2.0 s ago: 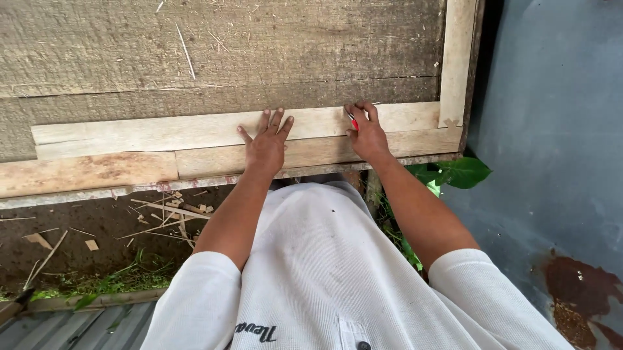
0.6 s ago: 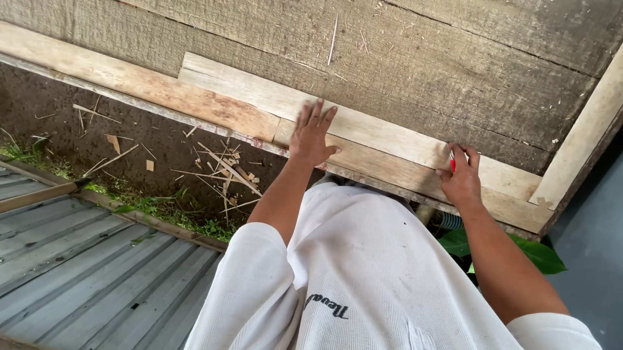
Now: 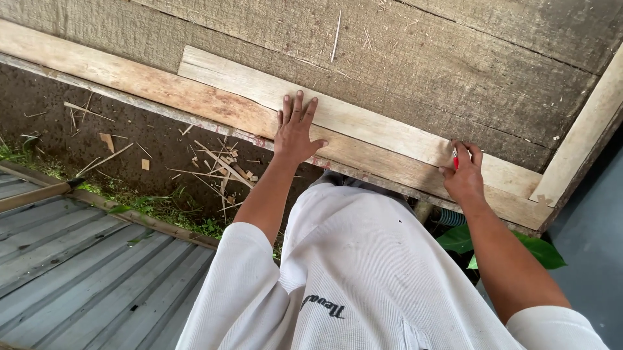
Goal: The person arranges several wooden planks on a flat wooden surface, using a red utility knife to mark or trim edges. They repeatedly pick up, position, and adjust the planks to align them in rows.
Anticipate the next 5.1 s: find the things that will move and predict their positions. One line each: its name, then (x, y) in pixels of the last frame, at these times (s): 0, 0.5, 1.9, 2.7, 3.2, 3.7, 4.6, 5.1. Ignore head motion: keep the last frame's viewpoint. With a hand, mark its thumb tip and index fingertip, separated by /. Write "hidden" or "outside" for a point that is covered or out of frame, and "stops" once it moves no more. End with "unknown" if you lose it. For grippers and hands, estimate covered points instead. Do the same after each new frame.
red utility knife: (456, 160) (456, 161) (448, 157) (446, 156) (449, 158) (449, 157) (455, 164) (524, 191)
pale cream wooden plank: (357, 122) (358, 124) (355, 122) (368, 126) (374, 129) (376, 128) (410, 142) (392, 134)
left hand: (326, 144)/(315, 98) (325, 146)/(316, 99) (327, 147)/(328, 101) (330, 128)/(328, 96) (337, 130)/(330, 99) (354, 134)/(330, 96) (437, 164)/(406, 122) (433, 163)/(423, 120)
right hand: (440, 171)/(455, 146) (439, 171)/(455, 146) (438, 165)/(449, 145) (439, 164)/(448, 143) (441, 166)/(449, 144) (442, 165)/(448, 143) (449, 172)/(455, 150) (516, 191)/(518, 180)

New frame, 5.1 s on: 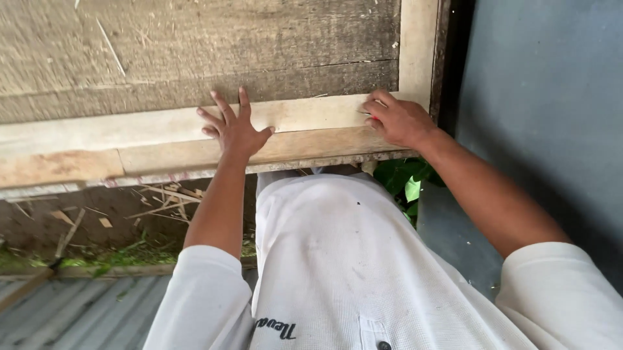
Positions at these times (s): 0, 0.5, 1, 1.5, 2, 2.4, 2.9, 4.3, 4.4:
red utility knife: (374, 119) (384, 104) hidden hidden hidden hidden (400, 126) (429, 126) (432, 126)
pale cream wooden plank: (200, 122) (202, 123) (198, 124) (188, 130) (185, 131) (183, 132) (186, 132) stops
left hand: (273, 129)/(239, 90) (287, 128)/(233, 89) (286, 126)/(235, 89) (286, 130)/(235, 92) stops
right hand: (365, 122)/(366, 109) (381, 117)/(370, 95) (368, 102)/(374, 95) (338, 133)/(333, 123) (340, 132)/(334, 124) (344, 130)/(335, 124) (346, 131)/(341, 127) (379, 127)/(371, 125) (380, 127)/(373, 125)

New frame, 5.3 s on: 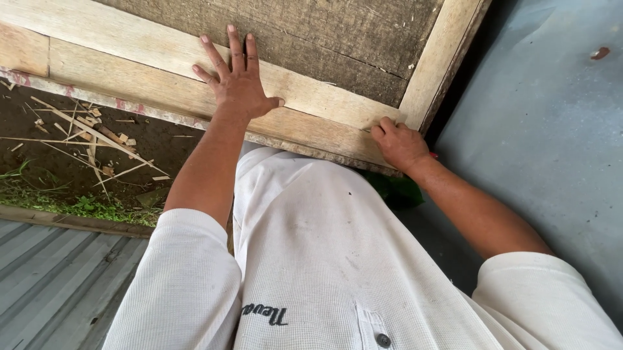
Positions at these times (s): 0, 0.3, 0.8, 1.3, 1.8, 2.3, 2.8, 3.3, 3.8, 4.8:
red utility knife: (432, 155) (440, 156) (449, 161) (451, 161) (453, 163) (455, 165) (422, 166) (389, 167) (364, 156) (385, 130)
pale cream wooden plank: (175, 52) (176, 51) (176, 52) (175, 52) (175, 51) (174, 50) (179, 50) (194, 48) (213, 54) (205, 50)
thin wood sliver: hidden hidden hidden hidden hidden (346, 143) (346, 143) (341, 138) (358, 138) hidden
left hand: (284, 103)/(248, 35) (284, 103)/(248, 34) (284, 103)/(248, 35) (283, 102)/(248, 34) (284, 102)/(248, 35) (283, 102)/(248, 33) (286, 101)/(248, 32) (288, 100)/(252, 29) (276, 99)/(281, 57) (274, 94)/(284, 57)
right hand: (387, 138)/(381, 134) (393, 139)/(388, 135) (402, 142)/(397, 139) (400, 143)/(400, 141) (406, 146)/(400, 142) (405, 145)/(401, 144) (396, 144)/(401, 143) (348, 135)/(350, 135) (359, 151)/(363, 152) (375, 122)/(387, 119)

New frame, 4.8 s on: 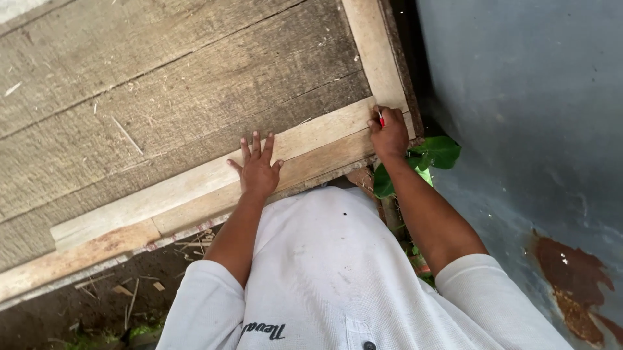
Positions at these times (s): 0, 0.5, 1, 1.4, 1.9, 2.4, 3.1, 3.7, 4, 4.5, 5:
red utility knife: (382, 121) (373, 116) (365, 116) (364, 117) (364, 113) (364, 119) (370, 118) (308, 142) (189, 161) (117, 126) (125, 146)
pale cream wooden plank: (224, 171) (227, 170) (221, 168) (217, 166) (211, 173) (209, 175) (207, 175) (202, 180) (198, 184) (208, 173) (208, 174)
left hand: (281, 162)/(271, 135) (281, 161)/(271, 134) (260, 168)/(228, 148) (250, 171)/(225, 150) (250, 172)/(226, 151) (250, 172)/(226, 152) (248, 173)/(224, 153) (193, 211)/(170, 192) (150, 229)/(125, 210) (118, 202)/(95, 185) (111, 213)/(94, 199)
right hand: (369, 122)/(377, 111) (371, 122)/(375, 112) (366, 122)/(358, 107) (362, 124)/(353, 105) (364, 120)/(356, 102) (362, 120)/(353, 103) (366, 121)/(363, 106) (302, 146)/(305, 140) (178, 172)/(190, 160) (111, 135)/(128, 129) (108, 149)/(125, 145)

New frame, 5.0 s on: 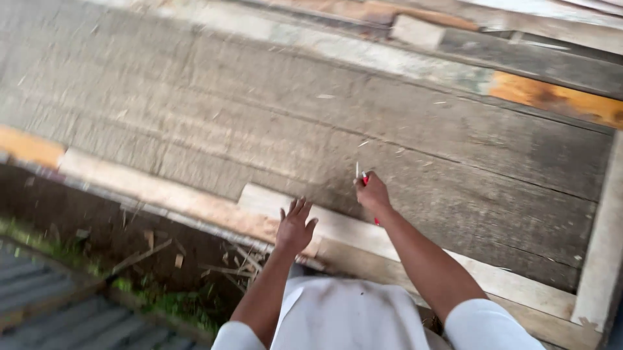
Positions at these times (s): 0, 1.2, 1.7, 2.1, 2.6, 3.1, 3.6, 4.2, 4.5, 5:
red utility knife: (366, 185) (342, 203) (414, 150) (422, 72) outside outside (322, 8) outside outside outside
left hand: (316, 220)/(311, 200) (264, 202)/(262, 190) (342, 121)/(343, 104) (358, 72)/(352, 51) (353, 79)/(349, 57) (353, 76)/(348, 52) (333, 71)/(334, 54) (274, 60)/(268, 40) stops
right hand: (357, 179)/(362, 182) (325, 192)/(331, 192) (406, 135)/(405, 136) (416, 55)/(417, 53) outside outside outside outside outside outside

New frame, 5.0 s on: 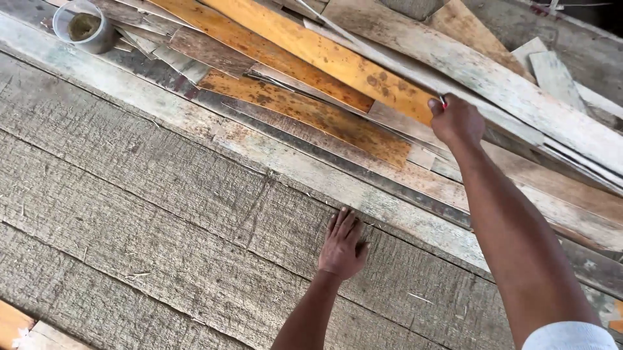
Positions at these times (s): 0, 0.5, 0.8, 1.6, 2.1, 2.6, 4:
red utility knife: (444, 105) (449, 193) (430, 281) (381, 192) (364, 123) (382, 101) outside
orange plank with dark spots: (297, 41) (286, 83) (198, 165) (214, 226) stops
smooth orange plank: (255, 49) (255, 49) (255, 49) (255, 49) (255, 49) (269, 42) outside
left hand: (369, 245)/(363, 223) (359, 226)/(342, 201) (303, 225)/(289, 213) (307, 220)/(293, 202) (328, 206)/(314, 181) (329, 206)/(315, 183) outside
right hand: (431, 103)/(440, 108) (436, 184)/(442, 186) (421, 269)/(419, 263) (367, 191)/(376, 180) (349, 125)/(366, 109) (367, 97)/(372, 102) outside

